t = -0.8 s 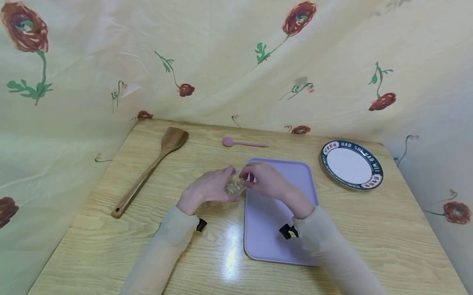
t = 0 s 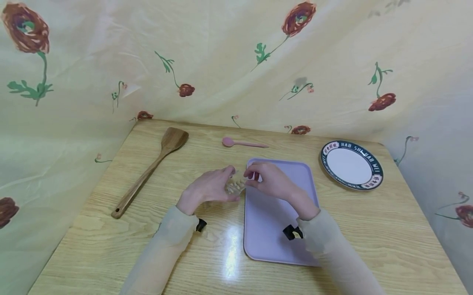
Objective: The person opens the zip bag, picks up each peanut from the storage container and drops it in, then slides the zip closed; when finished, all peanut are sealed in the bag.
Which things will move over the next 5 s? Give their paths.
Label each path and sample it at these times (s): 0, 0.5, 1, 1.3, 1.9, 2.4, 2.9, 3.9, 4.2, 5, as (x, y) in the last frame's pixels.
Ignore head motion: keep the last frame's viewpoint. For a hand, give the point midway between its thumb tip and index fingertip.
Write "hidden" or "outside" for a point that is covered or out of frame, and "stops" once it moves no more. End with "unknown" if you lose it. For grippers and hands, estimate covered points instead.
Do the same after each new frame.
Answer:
clear zip bag of peanuts: (234, 187) (235, 186) (233, 185) (233, 186) (233, 186) (234, 193) (236, 196) (236, 198) stops
right hand: (253, 181) (253, 184) (246, 192) (247, 193) (251, 191) (255, 187) (260, 183) (258, 180) (255, 180) (253, 180)

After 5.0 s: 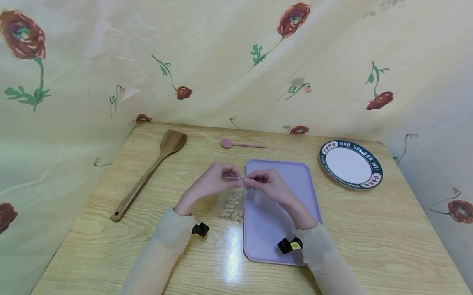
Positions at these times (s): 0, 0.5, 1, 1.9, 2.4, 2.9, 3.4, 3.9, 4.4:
left hand: (249, 182) (250, 182) (251, 181) (249, 183) (245, 179) (238, 175) (234, 171) (230, 171) (226, 171)

